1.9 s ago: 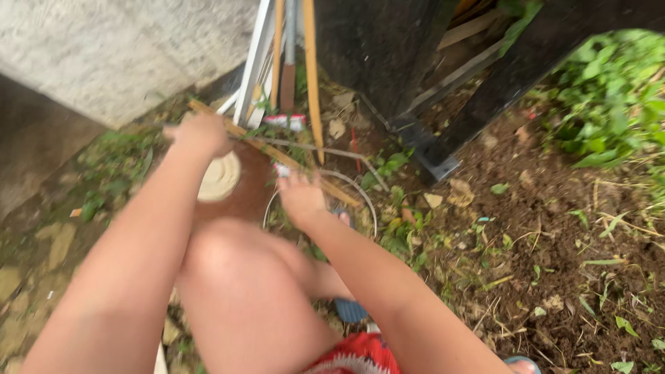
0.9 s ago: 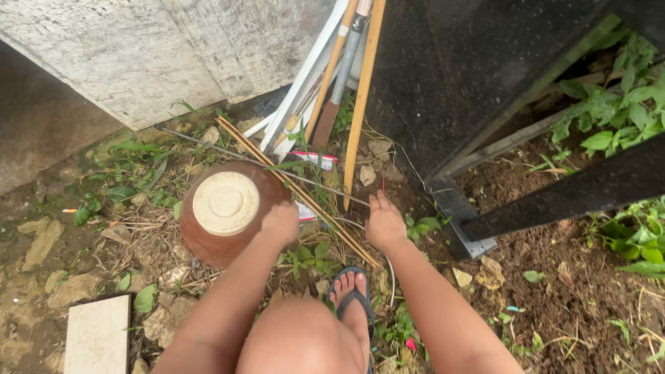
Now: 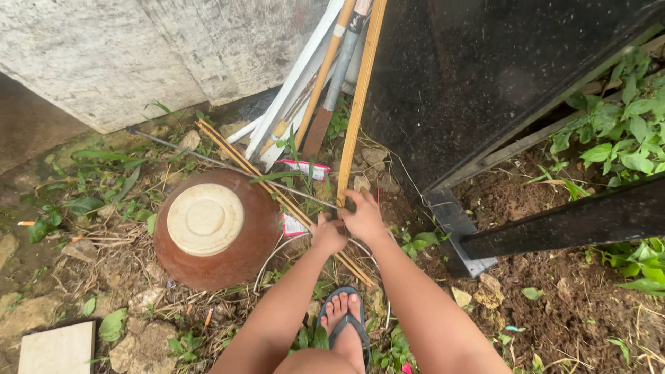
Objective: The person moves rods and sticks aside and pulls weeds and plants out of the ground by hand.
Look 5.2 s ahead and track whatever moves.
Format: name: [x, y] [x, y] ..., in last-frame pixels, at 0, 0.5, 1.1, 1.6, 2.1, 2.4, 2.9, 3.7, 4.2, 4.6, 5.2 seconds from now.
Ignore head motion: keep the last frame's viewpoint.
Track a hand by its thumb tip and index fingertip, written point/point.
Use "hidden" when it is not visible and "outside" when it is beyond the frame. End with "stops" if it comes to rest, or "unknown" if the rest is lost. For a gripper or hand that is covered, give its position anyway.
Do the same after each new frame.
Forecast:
small black ring: [346, 209] [335, 168] [339, 195] [472, 61] hidden hidden hidden hidden hidden hidden hidden
left hand: [348, 236]/[344, 224] [324, 229]/[329, 217] [329, 199]/[330, 200] [381, 37]/[403, 38] unknown
right hand: [343, 211]/[345, 191] [346, 174]/[337, 165] [350, 179]/[344, 167] [494, 70]/[512, 43] unknown

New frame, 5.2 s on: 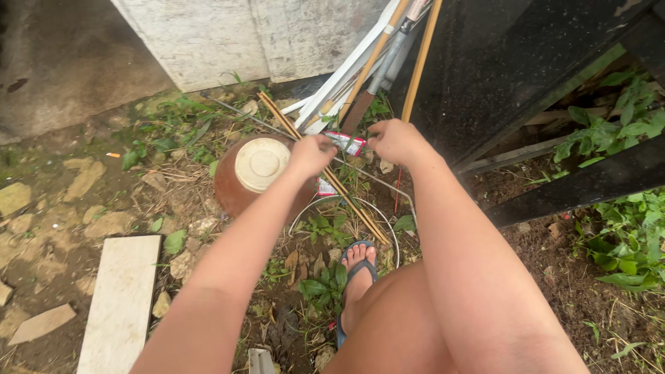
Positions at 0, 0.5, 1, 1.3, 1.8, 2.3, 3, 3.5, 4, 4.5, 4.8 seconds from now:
bent thin metal rod: [338, 160] [338, 160] [338, 160] [338, 160] [331, 154] [326, 159] [331, 152] [325, 157] [320, 159] [349, 166] [349, 166]
bunch of leafy weeds and grass: [405, 223] [405, 223] [405, 223] [405, 223] [405, 223] [405, 223] [405, 223] [436, 208] [406, 189] [400, 204] [398, 209]
left hand: [334, 150]/[330, 142] [356, 186]/[357, 180] [345, 195]/[345, 191] [346, 193]/[345, 192] [357, 195]/[349, 196] [393, 211]/[389, 210] [405, 197]/[414, 188] [407, 204]/[406, 191] [399, 196]/[395, 192] stops
right hand: [373, 143]/[374, 128] [390, 168]/[387, 160] [385, 200]/[381, 197] [373, 211]/[374, 211] [403, 215]/[410, 200] [401, 218]/[397, 205] [408, 236]/[405, 250] [476, 216]/[464, 234] [407, 205]/[411, 199] [403, 215]/[405, 219] [401, 221]/[400, 225]

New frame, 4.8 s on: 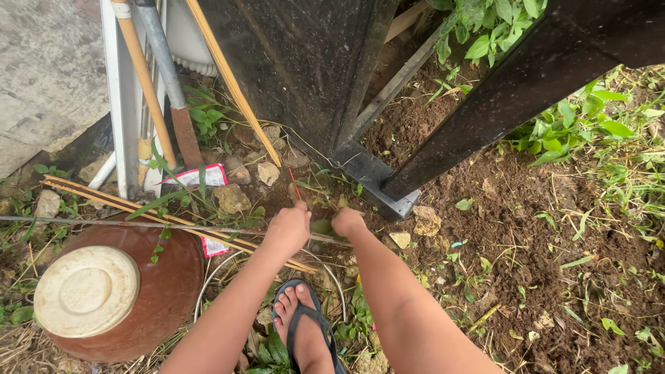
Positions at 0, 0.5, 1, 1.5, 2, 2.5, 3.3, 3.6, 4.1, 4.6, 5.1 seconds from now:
bunch of leafy weeds and grass: [325, 208] [379, 215] [401, 241] [393, 240] [390, 249] [390, 255] [398, 267] [392, 262] [392, 275] [436, 273] [484, 285]
left hand: [309, 213]/[301, 214] [319, 214]/[323, 205] [372, 198]/[370, 200] [370, 243]/[362, 239] [358, 240]/[358, 242] [353, 252]/[350, 249] [375, 254]/[371, 256] [365, 269]/[365, 269] [380, 269]/[375, 259] [390, 266]/[390, 264] [376, 278]/[379, 263]
right hand: [335, 218]/[338, 221] [385, 215]/[389, 210] [403, 235]/[399, 238] [385, 248]/[403, 247] [396, 254]/[404, 246] [396, 254]/[408, 252] [386, 273]/[385, 281] [377, 254]/[374, 269] [380, 260]/[373, 261] [419, 266]/[414, 265] [437, 266]/[441, 265]

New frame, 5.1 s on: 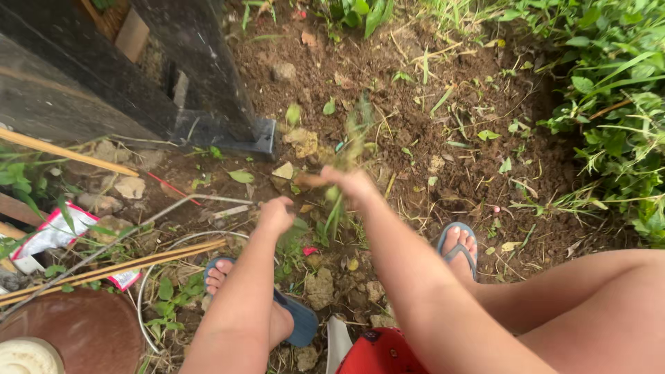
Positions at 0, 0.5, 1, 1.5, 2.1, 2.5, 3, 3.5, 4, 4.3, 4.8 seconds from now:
bunch of leafy weeds and grass: [341, 175] [310, 207] [312, 213] [359, 164] [357, 137] [355, 128] [414, 123] [424, 135] outside outside hidden
left hand: [294, 216]/[291, 202] [301, 227]/[299, 222] [311, 230]/[307, 225] [289, 192]/[291, 189] [293, 180]/[294, 177] [294, 170]/[292, 169] [316, 164]/[314, 162] [373, 138]/[368, 133] [645, 35]/[636, 21] outside [399, 77]/[396, 72]
right hand: [321, 177]/[333, 173] [304, 220]/[318, 223] [314, 223]/[320, 229] [348, 150]/[353, 159] [351, 136]/[349, 141] [355, 136]/[356, 140] [406, 115]/[406, 118] [423, 125]/[418, 131] outside outside [474, 78]/[472, 91]

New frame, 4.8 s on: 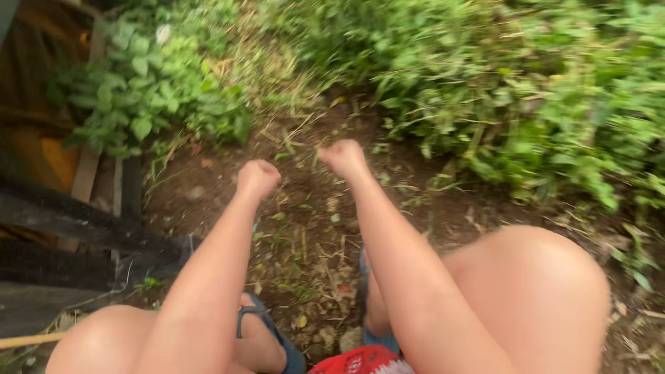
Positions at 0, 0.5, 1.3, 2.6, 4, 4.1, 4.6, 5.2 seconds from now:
left hand: [275, 174]/[274, 171] [281, 240]/[283, 239] [293, 242]/[293, 237] [277, 224]/[274, 212] [266, 276]/[261, 269] [267, 273]/[266, 263] [273, 273]/[274, 260] [268, 262]/[265, 256]
right hand: [319, 153]/[327, 159] [296, 248]/[296, 228] [305, 239]/[307, 239] [288, 216]/[288, 213] [287, 262]/[290, 250] [289, 265]/[291, 260] [283, 269]/[284, 266] [288, 259]/[290, 250]

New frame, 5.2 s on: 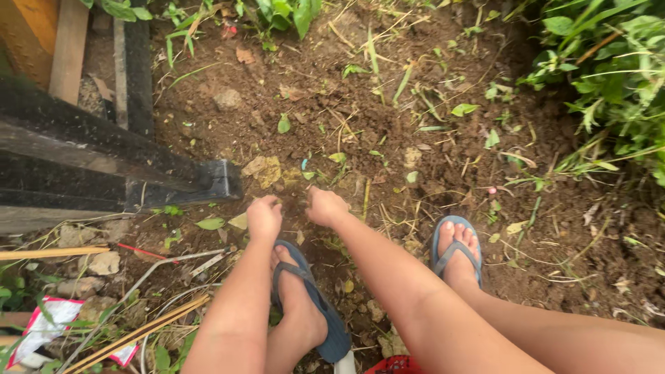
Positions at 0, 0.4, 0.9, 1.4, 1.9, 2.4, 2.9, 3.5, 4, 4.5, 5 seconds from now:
small tuft of grassy weeds: [335, 247] [335, 247] [335, 247] [335, 247] [335, 247] [335, 247] [335, 247] [333, 240] [343, 230] [368, 161] [373, 177]
left hand: [280, 206]/[276, 199] [282, 203]/[276, 195] [285, 212]/[281, 204] [293, 215]/[284, 209] [283, 212]/[277, 217] [277, 201]/[276, 202] [283, 202]/[278, 201] [330, 198]/[320, 206] [331, 204]/[325, 216] [341, 207]/[334, 209] [348, 220]/[335, 212]
right hand: [310, 211]/[312, 199] [331, 197]/[337, 187] [331, 200]/[339, 186] [334, 196]/[341, 184] [333, 196]/[343, 184] [335, 194]/[344, 185] [342, 220]/[342, 213] [332, 248]/[333, 237] [343, 245]/[340, 238] [359, 167]/[358, 169] [361, 190]/[368, 188]

